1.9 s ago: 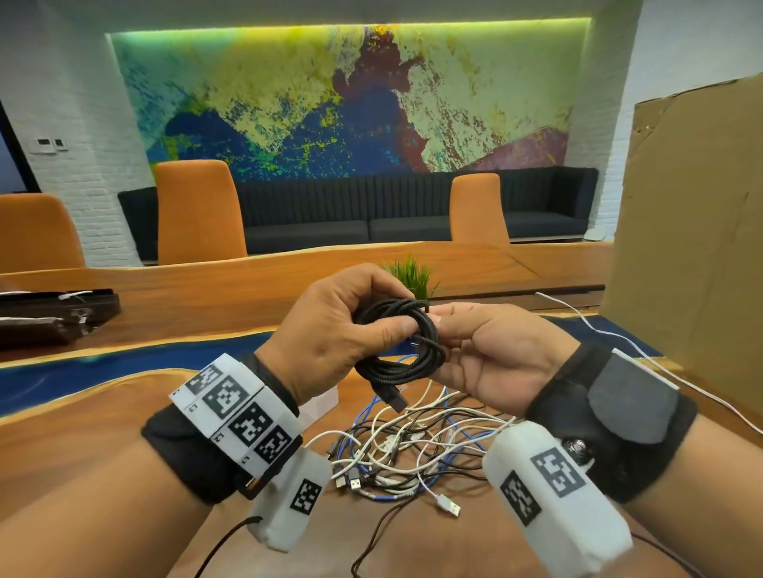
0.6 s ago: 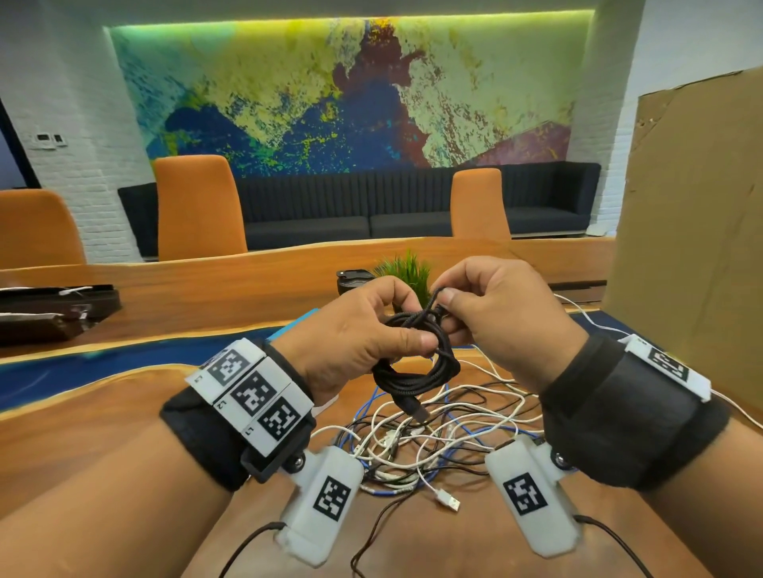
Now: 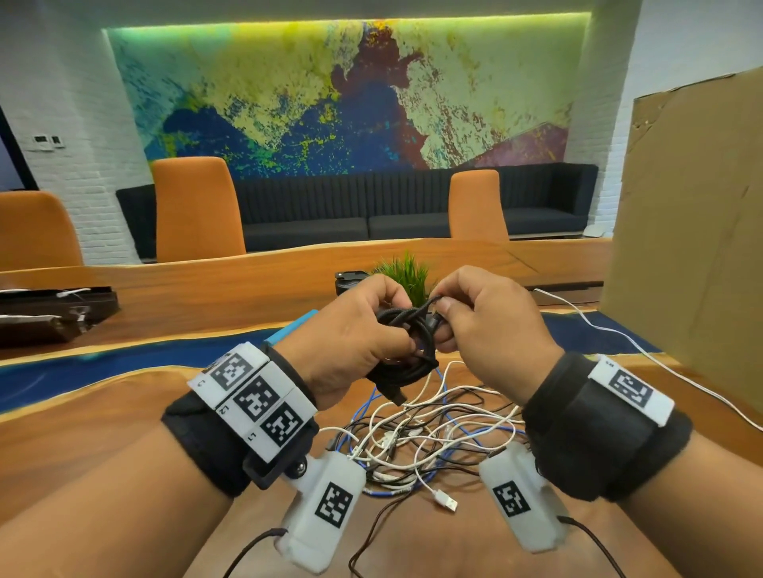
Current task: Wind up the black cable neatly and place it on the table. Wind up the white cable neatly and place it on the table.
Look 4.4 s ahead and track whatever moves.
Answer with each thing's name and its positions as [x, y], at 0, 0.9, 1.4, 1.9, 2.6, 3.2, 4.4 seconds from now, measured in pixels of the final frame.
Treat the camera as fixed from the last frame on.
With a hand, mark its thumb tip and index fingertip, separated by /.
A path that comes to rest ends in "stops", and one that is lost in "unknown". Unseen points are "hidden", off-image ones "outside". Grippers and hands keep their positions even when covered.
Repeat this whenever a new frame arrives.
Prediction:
black cable: [407, 348] [413, 358] [405, 333] [411, 338] [513, 319] [570, 381] [537, 393]
white cable: [415, 434] [415, 434] [415, 434] [415, 434] [415, 434] [415, 434] [375, 376]
left hand: [413, 351]/[412, 314] [425, 366]/[438, 315] [402, 324]/[427, 301] [418, 337]/[414, 315] [492, 291]/[489, 308] [435, 500]/[445, 481] [358, 447]/[353, 423]
right hand: [443, 300]/[430, 302] [421, 338]/[406, 335] [391, 345]/[391, 298] [420, 311]/[428, 309] [532, 312]/[529, 294] [590, 381]/[591, 369] [420, 349]/[420, 353]

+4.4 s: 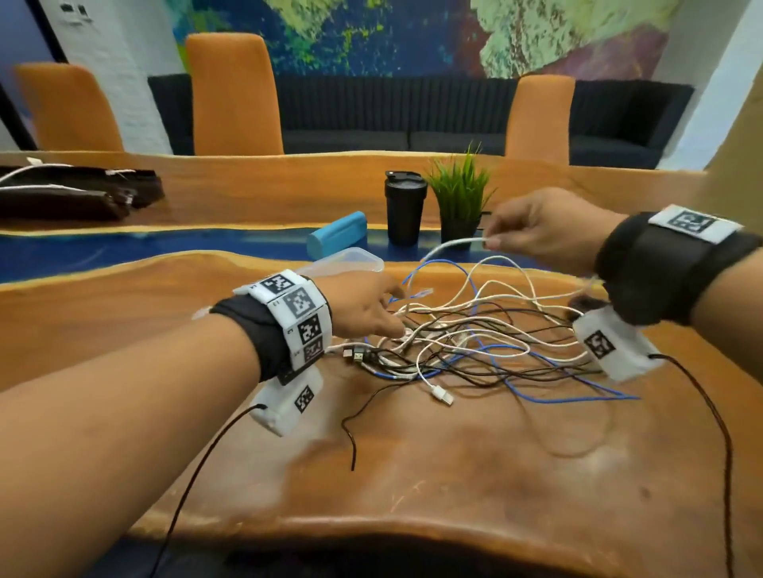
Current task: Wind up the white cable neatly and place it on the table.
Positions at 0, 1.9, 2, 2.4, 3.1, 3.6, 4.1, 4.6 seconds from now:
white cable: [459, 243] hidden hidden outside [621, 23] outside outside outside

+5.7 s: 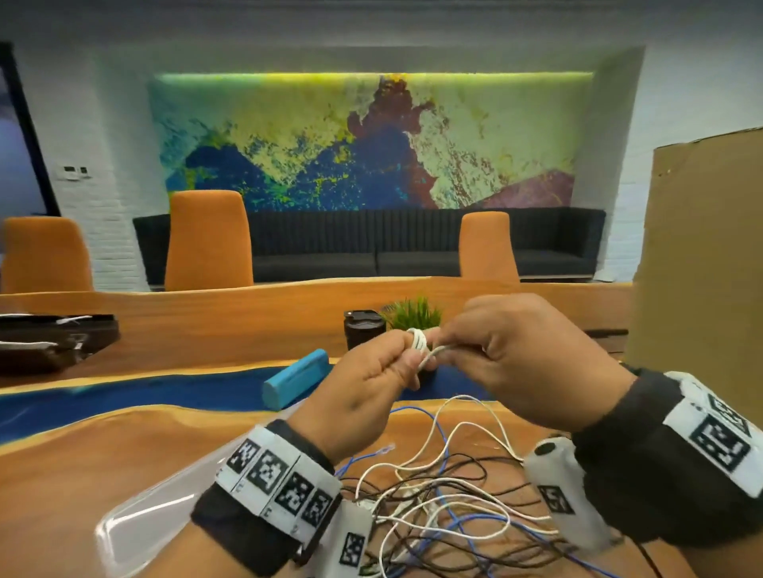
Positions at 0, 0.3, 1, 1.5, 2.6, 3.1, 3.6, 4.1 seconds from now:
white cable: [421, 346] [412, 341] [422, 352] [405, 336] [430, 367] [410, 366] [383, 347] [416, 359]
left hand: [421, 350]/[436, 375] [398, 345]/[416, 360] [405, 347]/[421, 362] [409, 345]/[424, 347] [413, 344]/[416, 353] [403, 361]/[407, 351] [369, 341]/[373, 334] [400, 352]/[409, 345]
right hand: [435, 352]/[428, 356] [437, 327]/[421, 320] [472, 320]/[465, 321] [422, 386]/[436, 400] [429, 346]/[416, 347] [422, 354]/[411, 332] [474, 344]/[465, 342] [448, 334]/[438, 330]

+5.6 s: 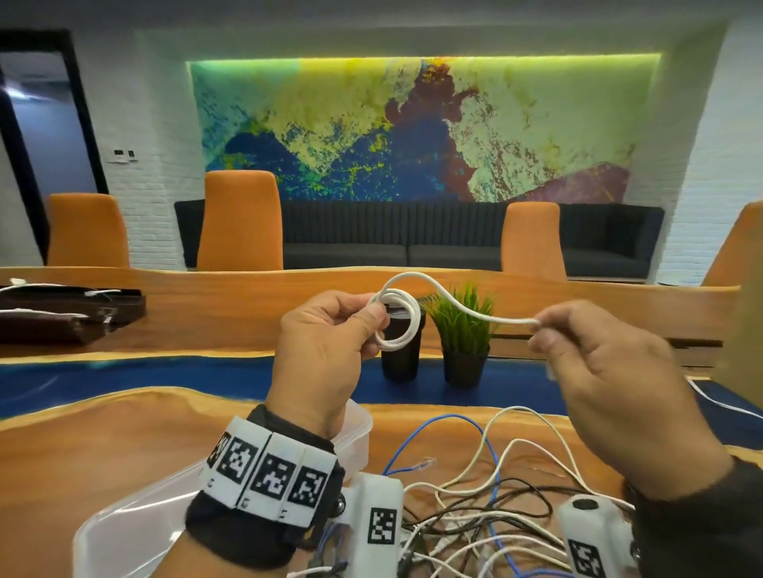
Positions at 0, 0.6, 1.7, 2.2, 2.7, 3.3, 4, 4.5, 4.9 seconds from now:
white cable: [398, 317] [488, 354] [434, 323] [483, 338] [486, 341] [436, 319] [474, 357] [477, 356] [488, 366]
left hand: [378, 307]/[384, 302] [471, 340]/[475, 330] [412, 319]/[419, 317] [466, 339]/[470, 326] [471, 332]/[475, 319] [420, 302]/[429, 305] [458, 325]/[459, 329] [468, 337]/[477, 335] [481, 338]/[478, 334]
right hand: [542, 333]/[525, 331] [509, 351]/[476, 352] [572, 332]/[551, 332] [532, 336]/[521, 321] [517, 366]/[475, 347] [457, 412]/[456, 419] [492, 371]/[476, 349] [491, 356]/[492, 314] [500, 373]/[492, 368]

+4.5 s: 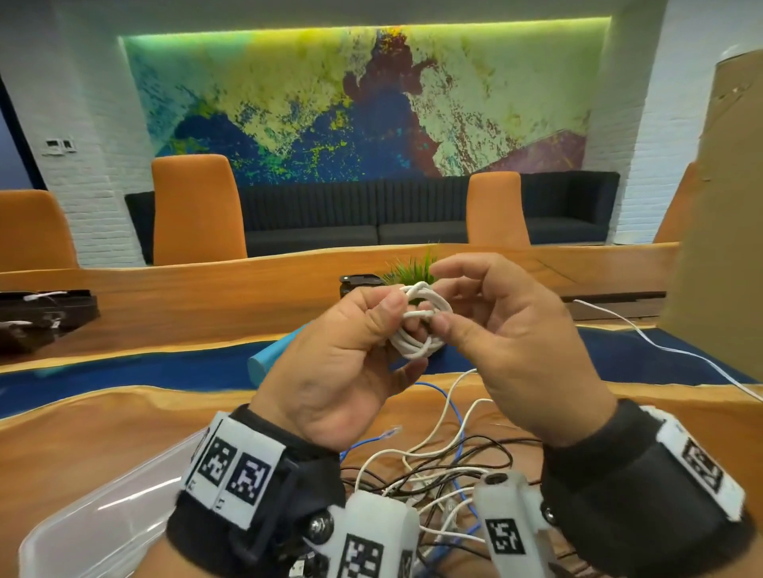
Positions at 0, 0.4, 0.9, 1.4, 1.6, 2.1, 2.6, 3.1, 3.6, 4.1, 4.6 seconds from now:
white cable: [417, 319] [428, 328] [426, 325] [427, 358] [446, 347] [437, 342] [443, 336] [430, 331] [425, 325] [453, 333] [426, 334]
left hand: [406, 300]/[417, 299] [418, 301]/[419, 297] [439, 337]/[430, 304] [420, 333]/[434, 335] [428, 325]/[442, 316] [432, 319]/[440, 303] [433, 312]/[441, 312] [419, 317]/[426, 307] [411, 304]/[422, 302] [451, 327]/[451, 316] [416, 310]/[404, 339]
right hand: [432, 318]/[430, 277] [440, 334]/[434, 330] [445, 300]/[417, 311] [454, 320]/[437, 314] [458, 313]/[441, 306] [457, 326]/[431, 326] [453, 348]/[437, 333] [446, 340]/[445, 285] [438, 326]/[441, 283] [457, 303]/[448, 301] [438, 333]/[425, 312]

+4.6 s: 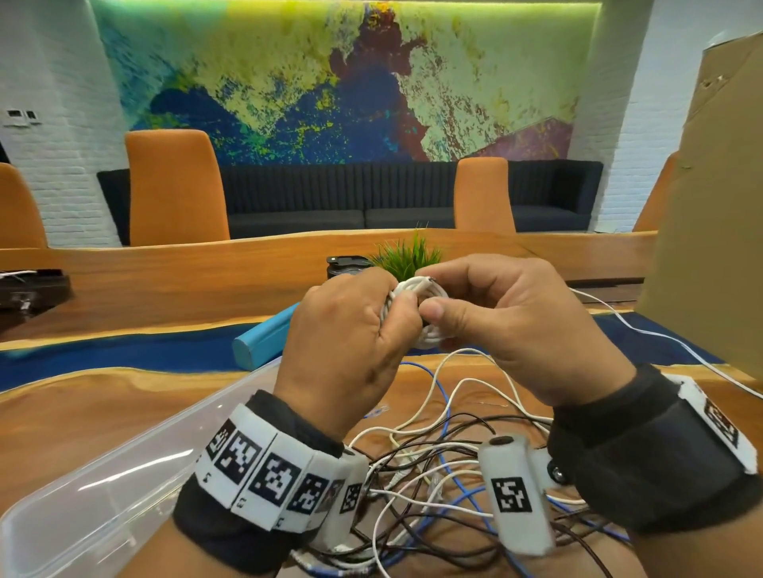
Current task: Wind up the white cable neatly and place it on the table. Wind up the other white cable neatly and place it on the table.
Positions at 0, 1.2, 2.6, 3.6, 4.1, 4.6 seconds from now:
white cable: [417, 310] [645, 389] hidden hidden hidden hidden
white USB cable: [427, 491] [427, 491] [492, 209] [407, 281] [389, 298] [428, 307]
left hand: [408, 285]/[395, 315] [454, 354]/[443, 344] [466, 355]/[423, 277] [382, 282]/[399, 296] [386, 276]/[403, 271] [421, 329]/[431, 336]
right hand: [429, 308]/[417, 287] [657, 389]/[653, 386] [505, 136]/[498, 155] [432, 311]/[421, 308] [411, 339]/[412, 350] [452, 272]/[451, 278]

